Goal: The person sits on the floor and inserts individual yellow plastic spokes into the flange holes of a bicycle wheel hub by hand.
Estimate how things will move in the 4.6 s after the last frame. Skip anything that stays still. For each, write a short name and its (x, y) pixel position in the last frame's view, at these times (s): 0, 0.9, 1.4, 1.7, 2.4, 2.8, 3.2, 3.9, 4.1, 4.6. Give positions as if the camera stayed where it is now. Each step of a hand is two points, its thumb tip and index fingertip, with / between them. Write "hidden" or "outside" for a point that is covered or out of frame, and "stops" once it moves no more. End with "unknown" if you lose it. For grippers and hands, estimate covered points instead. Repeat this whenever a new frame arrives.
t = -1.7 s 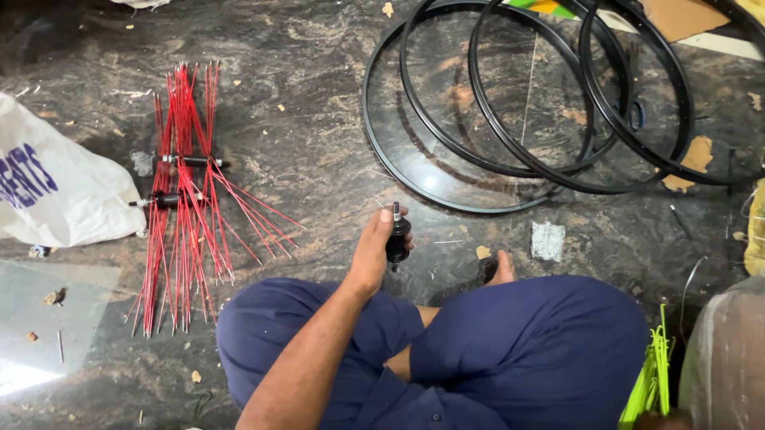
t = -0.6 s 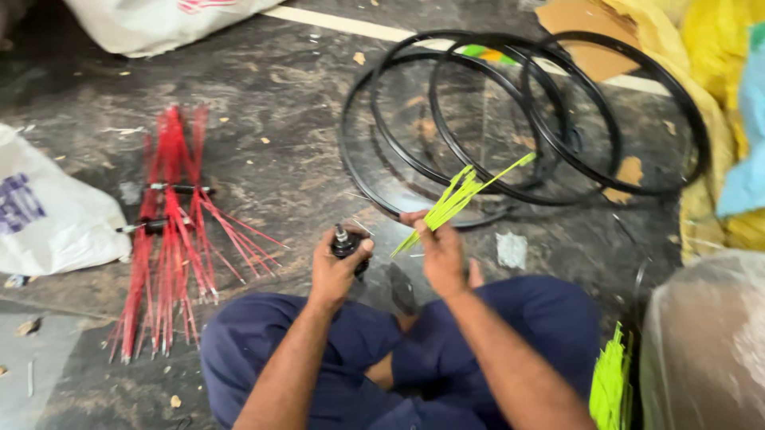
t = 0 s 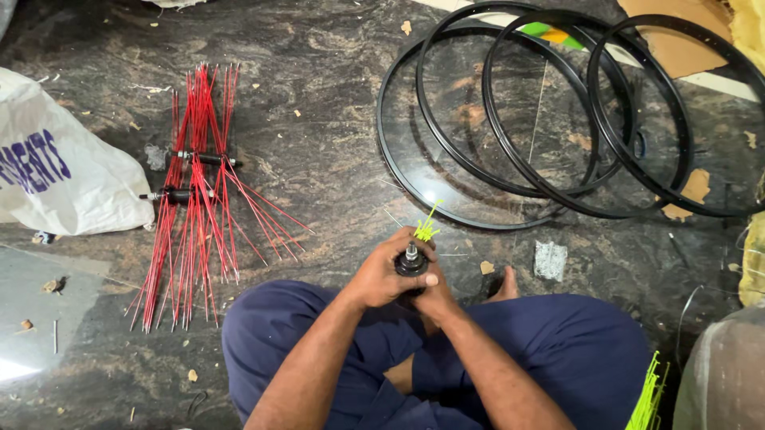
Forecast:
black bicycle wheel hub: (410, 262) (353, 231) (398, 256) (397, 260) (407, 269) (401, 266) (352, 227) (346, 235) stops
handful of neon yellow spokes: (424, 232) (447, 229) (419, 236) (423, 247) (416, 236) (416, 240) (454, 235) (456, 232) (440, 237) (440, 231)
left hand: (436, 283)/(431, 259) (376, 224)/(363, 218) (424, 270)/(419, 253) (423, 276)/(418, 257) (427, 285)/(425, 259) (429, 279)/(418, 261) (383, 230)/(370, 221) (358, 215)/(355, 214) stops
right hand: (397, 283)/(399, 257) (421, 242)/(416, 244) (419, 268)/(414, 258) (416, 268)/(412, 260) (407, 267)/(400, 244) (405, 275)/(396, 254) (431, 236)/(428, 234) (448, 224)/(441, 226) (432, 235)/(430, 229) (428, 232)/(420, 227)

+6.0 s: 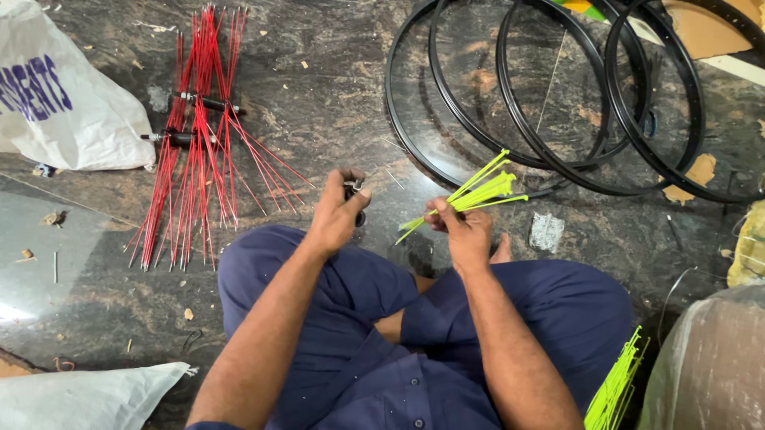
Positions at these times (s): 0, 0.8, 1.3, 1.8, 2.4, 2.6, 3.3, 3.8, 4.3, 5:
black bicycle wheel hub: (354, 197) (361, 204) (363, 200) (365, 206) (372, 169) (391, 162) (413, 173) (415, 173) (399, 171) (393, 174)
handful of neon yellow spokes: (466, 199) (490, 205) (473, 192) (386, 187) (468, 215) (464, 209) (441, 215) (440, 219) (457, 228) (498, 185)
left hand: (370, 191)/(358, 175) (369, 197)/(369, 179) (371, 198)/(370, 182) (379, 197)/(383, 180) (378, 160)/(384, 139) (396, 150)/(401, 130) (420, 161)/(426, 143) (419, 162)/(426, 145) (406, 158)/(411, 141) (397, 164)/(404, 147)
right hand: (440, 201)/(433, 201) (461, 188)/(454, 187) (445, 168)/(433, 171) (380, 191)/(377, 171) (439, 204)/(434, 206) (440, 202)/(433, 202) (417, 206)/(410, 196) (414, 205)/(408, 201) (434, 215)/(426, 213) (462, 161)/(447, 162)

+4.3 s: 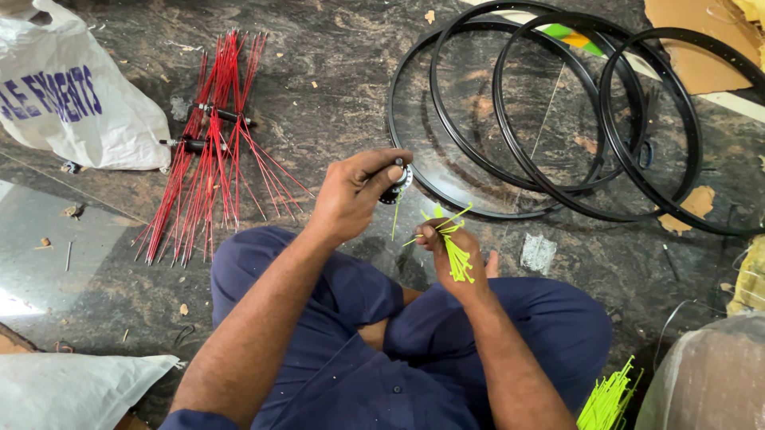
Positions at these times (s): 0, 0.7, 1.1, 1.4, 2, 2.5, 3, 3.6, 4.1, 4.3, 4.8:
handful of neon yellow spokes: (451, 244) (483, 200) (465, 199) (468, 207) (486, 184) (496, 173) (508, 163) (487, 175) (510, 158) (504, 158) (440, 190)
left hand: (400, 171)/(407, 156) (392, 176)/(400, 161) (391, 179)/(398, 164) (387, 176)/(394, 162) (384, 176)/(392, 163) (390, 170)/(397, 157) (392, 174)/(399, 161) (391, 175)/(399, 161) (391, 172)/(399, 160) (393, 174)/(402, 162) (396, 178)/(407, 168)
right hand: (429, 229)/(422, 228) (449, 175)/(437, 176) (422, 179)/(421, 174) (438, 196)/(432, 191) (453, 188)/(446, 191) (463, 174)/(454, 174) (481, 148)/(466, 152) (454, 156)/(448, 159) (470, 157)/(461, 149) (463, 154)/(456, 148) (445, 180)/(436, 163)

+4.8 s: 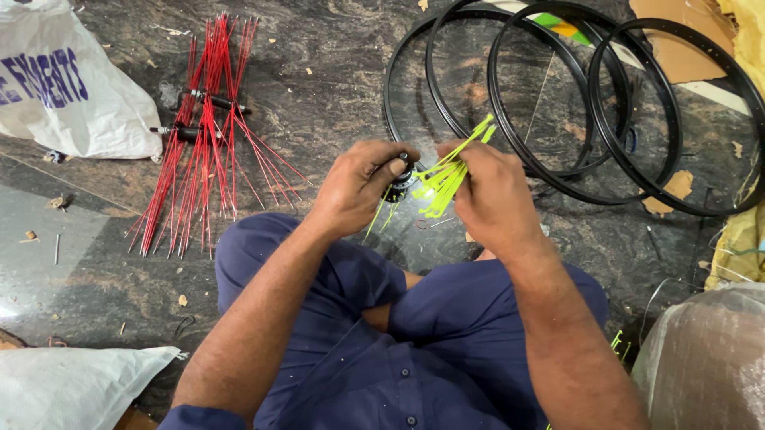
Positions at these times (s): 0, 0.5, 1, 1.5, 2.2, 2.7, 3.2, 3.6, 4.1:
handful of neon yellow spokes: (448, 176) (498, 153) (489, 157) (503, 147) (532, 127) (521, 127) (516, 132) (476, 153) (527, 140)
right hand: (453, 165)/(445, 148) (465, 139)/(459, 136) (460, 142)/(452, 141) (459, 150)/(453, 143) (495, 127)/(482, 128) (483, 124)/(472, 132) (480, 128)/(468, 132) (463, 165)/(453, 152) (488, 140)/(483, 130)

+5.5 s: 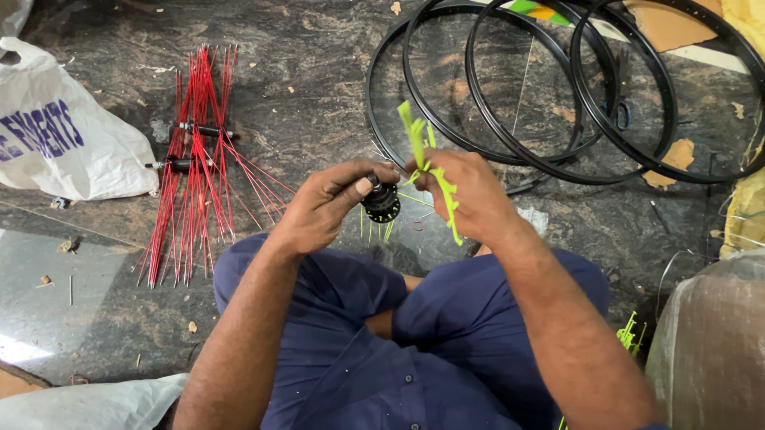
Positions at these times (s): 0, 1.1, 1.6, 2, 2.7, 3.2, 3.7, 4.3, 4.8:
black bicycle wheel hub: (380, 201) (367, 153) stops
handful of neon yellow spokes: (429, 167) (534, 122) (478, 112) (434, 134) (465, 108) (440, 132) (489, 95) (486, 89) (482, 91)
left hand: (371, 184)/(391, 177) (386, 142)/(377, 129) (380, 140)/(368, 130) (381, 140)/(370, 129) (382, 140)/(372, 127) stops
right hand: (419, 182)/(408, 172) (502, 113)/(489, 123) (441, 107)/(438, 118) (404, 126)/(412, 127) (424, 105)/(428, 103) (407, 124)/(414, 119) (450, 91)/(453, 77) (445, 84)/(453, 82) (437, 82)/(445, 75)

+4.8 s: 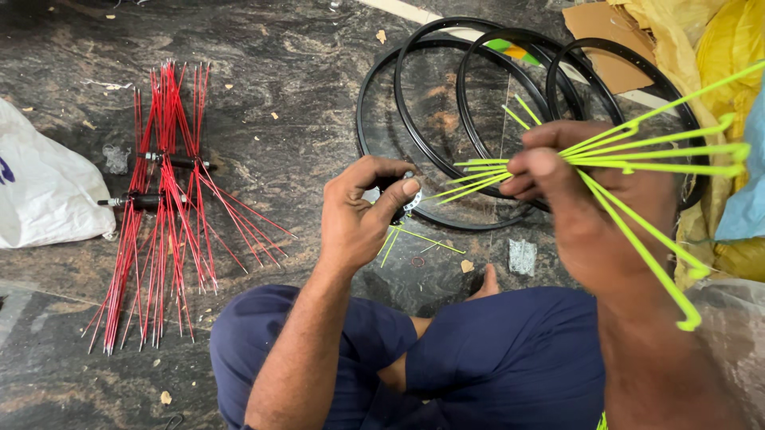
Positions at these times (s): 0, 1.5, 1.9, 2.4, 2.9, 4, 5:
black bicycle wheel hub: (397, 197) (409, 201) (414, 204) (414, 203) (411, 203) (403, 199) (405, 202)
handful of neon yellow spokes: (583, 161) (596, 149) (561, 153) (489, 236) (453, 257) (449, 247) (430, 257)
left hand: (417, 182)/(408, 171) (422, 182)/(428, 167) (429, 185)/(434, 169) (428, 183)/(432, 167) (426, 179)/(432, 165) (415, 180)/(419, 164) (415, 184)/(419, 167)
right hand: (536, 148)/(530, 138) (555, 119)/(554, 109) (506, 124)/(502, 116) (450, 214)/(452, 202) (418, 241)/(420, 230) (415, 231)/(414, 218) (395, 239)/(404, 231)

